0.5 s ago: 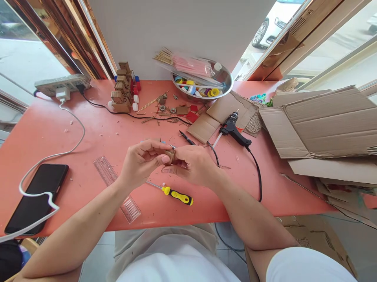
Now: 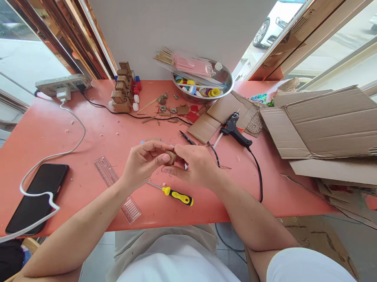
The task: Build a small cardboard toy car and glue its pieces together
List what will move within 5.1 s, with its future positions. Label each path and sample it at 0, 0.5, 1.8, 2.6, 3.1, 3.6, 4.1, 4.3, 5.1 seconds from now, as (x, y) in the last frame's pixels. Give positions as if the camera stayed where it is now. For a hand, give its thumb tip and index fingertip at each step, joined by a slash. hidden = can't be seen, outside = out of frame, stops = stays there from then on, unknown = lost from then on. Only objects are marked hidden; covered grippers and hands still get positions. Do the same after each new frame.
small folded brown cardboard piece: (170, 157) (169, 156) (168, 156) (170, 158) (171, 160) (170, 164) (171, 170) (173, 169) (173, 175)
left hand: (179, 154)/(174, 154) (177, 153)/(170, 151) (177, 153)/(167, 159) (173, 154)/(170, 162) (173, 159)/(167, 169) (169, 159)/(164, 172) (168, 158)/(165, 173) (171, 163)/(166, 177) (169, 178)/(160, 192)
right hand: (153, 167)/(173, 165) (155, 164)/(175, 165) (157, 161)/(175, 170) (169, 159)/(180, 176) (168, 161)/(177, 177) (165, 166)/(174, 179) (162, 172)/(176, 181) (166, 168)/(179, 184) (168, 183)/(192, 191)

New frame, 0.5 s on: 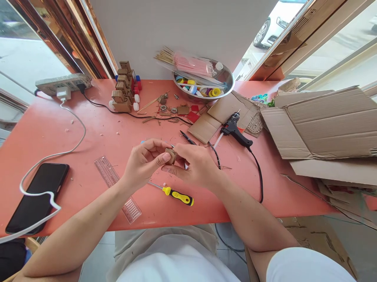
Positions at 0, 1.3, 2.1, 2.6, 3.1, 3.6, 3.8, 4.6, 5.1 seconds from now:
small folded brown cardboard piece: (170, 156) (169, 156) (171, 158) (172, 160) (171, 164) (172, 170) (173, 169) (174, 175) (174, 180)
left hand: (178, 153)/(171, 151) (178, 153)/(168, 158) (174, 154)/(171, 162) (174, 159)/(168, 169) (170, 159)/(165, 172) (169, 158)/(166, 173) (171, 163)/(167, 177) (171, 178)/(161, 192) (167, 175)/(159, 191)
right hand: (156, 164)/(175, 165) (158, 161)/(176, 170) (170, 159)/(181, 176) (169, 161)/(178, 177) (166, 166)/(175, 179) (162, 172)/(177, 181) (167, 168)/(180, 184) (169, 183)/(193, 191) (165, 184)/(192, 187)

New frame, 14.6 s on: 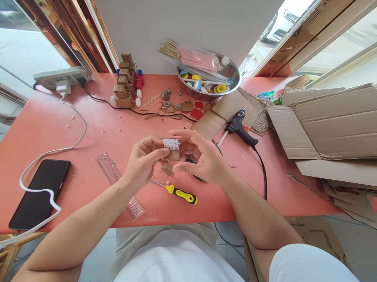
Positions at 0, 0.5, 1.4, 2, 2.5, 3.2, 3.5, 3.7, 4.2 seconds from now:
cardboard strip with white label: (171, 149) (177, 149) (176, 149) (174, 152) (175, 151) (173, 155) (172, 156) (172, 156) (174, 152)
left hand: (174, 152)/(161, 153) (182, 148)/(169, 153) (183, 154)/(170, 155) (187, 160)/(170, 163) (177, 153)/(167, 159) (180, 165)/(176, 154) (180, 167)/(175, 156) (182, 168)/(175, 156) (172, 161)/(168, 145)
right hand: (164, 169)/(165, 142) (169, 164)/(168, 148) (173, 155)/(168, 151) (171, 161)/(168, 158) (174, 153)/(171, 155) (171, 155)/(175, 157) (170, 153)/(174, 160) (170, 154)/(175, 161) (178, 154)/(176, 160)

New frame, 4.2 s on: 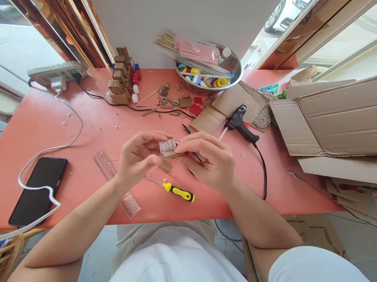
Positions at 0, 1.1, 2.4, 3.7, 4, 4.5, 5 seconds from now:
cardboard strip with white label: (169, 150) (173, 155) (174, 145) (162, 140) (151, 131) (152, 131) (159, 133)
left hand: (166, 159)/(164, 143) (167, 153)/(163, 149) (174, 150)/(167, 151) (163, 140)/(158, 154) (155, 132)/(148, 148) (157, 132)/(151, 150) (162, 135)/(158, 150)
right hand: (173, 152)/(172, 157) (170, 158)/(164, 154) (166, 150)/(172, 138) (178, 160)/(182, 170) unknown

